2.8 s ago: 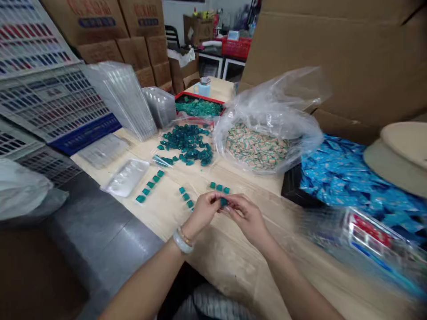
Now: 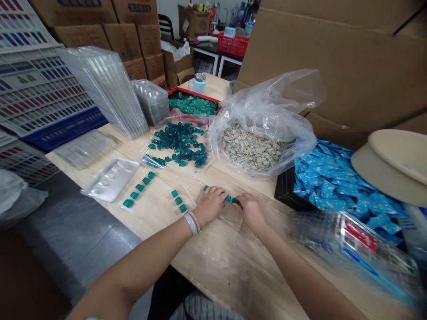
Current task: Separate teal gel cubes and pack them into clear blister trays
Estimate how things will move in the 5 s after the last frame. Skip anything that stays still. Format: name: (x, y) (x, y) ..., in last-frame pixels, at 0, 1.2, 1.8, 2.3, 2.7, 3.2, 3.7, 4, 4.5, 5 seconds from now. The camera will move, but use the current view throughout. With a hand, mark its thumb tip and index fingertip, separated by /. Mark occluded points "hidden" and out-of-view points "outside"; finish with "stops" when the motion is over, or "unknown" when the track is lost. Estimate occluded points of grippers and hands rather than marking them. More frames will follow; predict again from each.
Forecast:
teal gel cube: hidden (205, 160) (234, 199) (256, 229) (291, 233) (307, 243) (325, 254) (280, 210) (260, 193) (268, 199)
teal gel cube: hidden (196, 160) (226, 199) (257, 209) (282, 217) (314, 227) (292, 215) (278, 208) (256, 196) (284, 215)
clear blister tray: hidden hidden hidden hidden hidden (294, 241) (304, 265) (282, 213) (278, 204) (282, 206)
left hand: (225, 206)/(232, 199) (196, 163)/(197, 156) (234, 204)/(239, 193) (258, 231)/(258, 222) (290, 236)/(295, 230) (308, 227)/(315, 229) (325, 253)/(318, 252) (278, 211)/(272, 218) (261, 199)/(261, 193) (269, 216)/(280, 199)
right hand: (234, 203)/(232, 203) (205, 163)/(204, 159) (237, 201)/(235, 201) (254, 230)/(250, 229) (287, 232)/(287, 233) (313, 250)/(302, 244) (323, 261)/(315, 246) (282, 210)/(276, 207) (262, 196)/(258, 188) (281, 216)/(276, 211)

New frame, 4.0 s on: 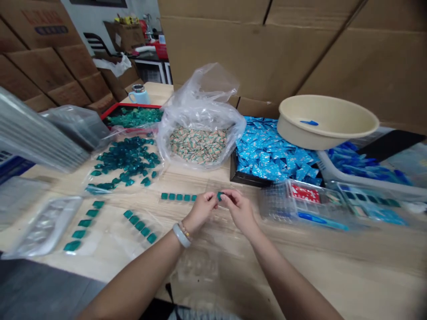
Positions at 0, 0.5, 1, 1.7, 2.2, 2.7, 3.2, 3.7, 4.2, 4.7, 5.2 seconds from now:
teal gel cube: (220, 196) (211, 184) (206, 191) stops
teal gel cube: (220, 194) (198, 190) (228, 198) (219, 195) (214, 193) stops
teal gel cube: hidden hidden hidden hidden hidden hidden hidden hidden hidden (173, 176) (224, 205)
teal gel cube: hidden hidden hidden hidden hidden hidden hidden hidden hidden (165, 181) (191, 205)
clear blister tray: (222, 197) (218, 190) (223, 190) (228, 190) (224, 195) (224, 194) (220, 205) (225, 199) stops
left hand: (221, 197)/(217, 205) (203, 192)/(205, 186) (217, 203)/(223, 184) (221, 184)/(225, 178) (228, 178)/(229, 181) (227, 186)/(229, 185) (225, 188)/(228, 189) (167, 134)/(166, 135) (151, 150)/(152, 144) (166, 173)/(174, 175) (196, 196)/(197, 197)
right hand: (223, 194)/(221, 193) (213, 187)/(210, 181) (228, 199)/(224, 196) (235, 200)/(232, 197) (244, 199)/(241, 193) (245, 201)/(243, 197) (241, 203)/(238, 201) (246, 206)/(248, 200) (234, 206)/(242, 198) (184, 187)/(179, 180) (226, 206)/(223, 202)

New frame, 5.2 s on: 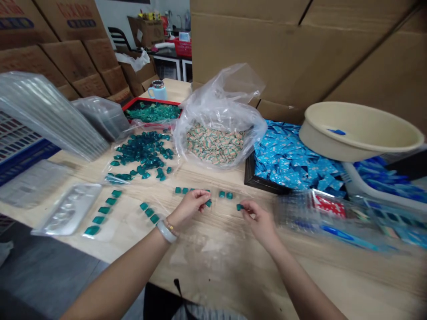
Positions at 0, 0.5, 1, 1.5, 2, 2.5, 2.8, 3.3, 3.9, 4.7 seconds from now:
teal gel cube: (240, 207) (239, 196) stops
teal gel cube: (208, 204) (219, 201) (228, 200) (245, 217) (243, 197) (245, 202) (246, 200) stops
teal gel cube: hidden hidden hidden hidden hidden hidden hidden hidden (199, 182) (253, 202)
teal gel cube: hidden hidden hidden hidden hidden hidden hidden hidden (199, 191) (232, 217)
left hand: (214, 196)/(213, 196) (229, 197)/(230, 194) (227, 205)/(229, 198) (242, 217)/(244, 196) (236, 199)/(241, 197) (226, 194)/(233, 187) (164, 160)/(166, 158) (167, 159)/(168, 158) (198, 184)/(205, 187) (236, 216)/(235, 210)
right hand: (243, 209)/(239, 204) (246, 200)/(238, 197) (237, 200)/(230, 198) (248, 220)/(242, 215) (246, 199)/(245, 199) (243, 203)/(241, 198) (228, 187)/(228, 179) (191, 182)/(187, 179) (202, 185)/(199, 182) (257, 205)/(250, 202)

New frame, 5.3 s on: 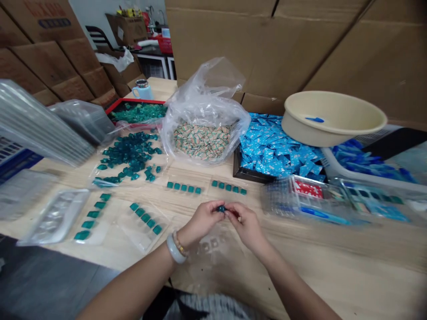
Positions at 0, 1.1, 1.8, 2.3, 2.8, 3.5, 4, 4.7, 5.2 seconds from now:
teal gel cube: (222, 209) (232, 222) (252, 240) (268, 244) (282, 254) (209, 199) (171, 170) (206, 197) (241, 223)
teal gel cube: hidden hidden hidden hidden hidden (151, 168) (168, 179) (206, 205) (214, 213)
clear blister tray: (210, 249) (210, 249) (224, 250) (243, 259) (246, 236) stops
left hand: (226, 217)/(230, 206) (236, 224)/(237, 217) (226, 250)/(223, 247) (251, 255)/(247, 253) (206, 267)/(216, 237) (149, 169)/(149, 167) (153, 167)/(154, 166) (219, 204)/(219, 209) (234, 222)/(233, 220)
right hand: (227, 213)/(223, 212) (237, 219)/(239, 225) (256, 242)/(253, 241) (272, 249)/(264, 246) (276, 254)/(274, 246) (156, 172)/(153, 169) (169, 170)/(169, 169) (220, 204)/(221, 203) (244, 226)/(237, 222)

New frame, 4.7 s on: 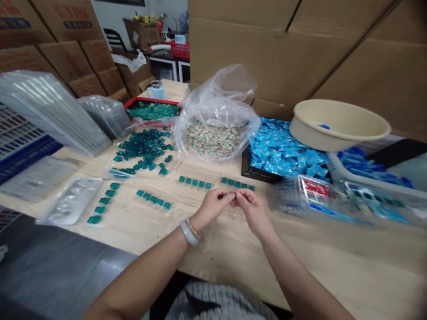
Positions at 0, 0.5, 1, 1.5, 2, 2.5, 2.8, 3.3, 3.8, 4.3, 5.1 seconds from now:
teal gel cube: (219, 191) (252, 215) (247, 222) (246, 221) stops
teal gel cube: (221, 196) (227, 204) (232, 212) (245, 220) (249, 217) (251, 223) (254, 222) hidden hidden hidden (250, 219)
teal gel cube: hidden hidden hidden hidden hidden hidden hidden (165, 157) (203, 185) (229, 209) (234, 229)
left hand: (234, 195)/(233, 200) (246, 214)/(245, 212) (237, 217)/(239, 211) (251, 227)/(256, 218) (252, 216)/(255, 215) (173, 161)/(170, 156) (157, 158)/(157, 154) (162, 157)/(164, 154) (203, 184)/(205, 181) (228, 211)/(234, 203) (233, 229)/(242, 227)
right hand: (236, 194)/(236, 195) (255, 218)/(248, 215) (250, 226)/(244, 221) (251, 222)/(246, 220) (255, 218)/(249, 213) (256, 224)/(253, 227) (255, 224)/(252, 221) (184, 166)/(179, 160) (205, 187)/(203, 192) (232, 208)/(231, 214) (242, 233)/(238, 238)

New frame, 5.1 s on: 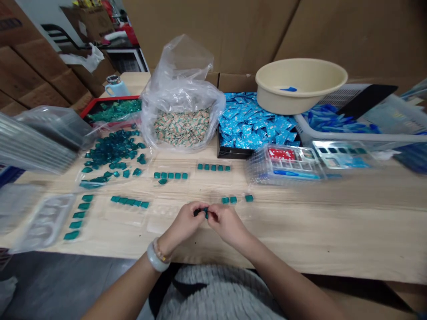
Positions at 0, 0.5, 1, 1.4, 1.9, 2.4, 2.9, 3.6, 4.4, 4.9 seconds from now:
teal gel cube: (207, 212) (213, 221) hidden hidden hidden (230, 201) (230, 201) (230, 201) (230, 201) hidden
teal gel cube: (197, 212) (192, 211) (187, 211) (173, 224) (165, 212) (209, 219) (236, 198) (213, 206) (199, 195) hidden
clear blister tray: (239, 202) (239, 202) (239, 202) (239, 202) (239, 202) (239, 202) (239, 202) (222, 206) (192, 195) hidden
left hand: (204, 213)/(213, 209) (214, 222)/(220, 219) (209, 213)/(211, 206) (210, 224)/(211, 219) (204, 213)/(204, 208) (225, 217)/(230, 221) (187, 198)/(189, 198) (194, 204)/(194, 206) (121, 132)/(127, 132) (125, 127)/(123, 127)
right hand: (213, 215)/(210, 221) (217, 220)/(212, 217) (221, 209)/(219, 206) (217, 201)/(217, 201) (213, 203)/(210, 199) (224, 223)/(220, 220) (246, 199)/(239, 198) (240, 207)/(234, 207) unknown

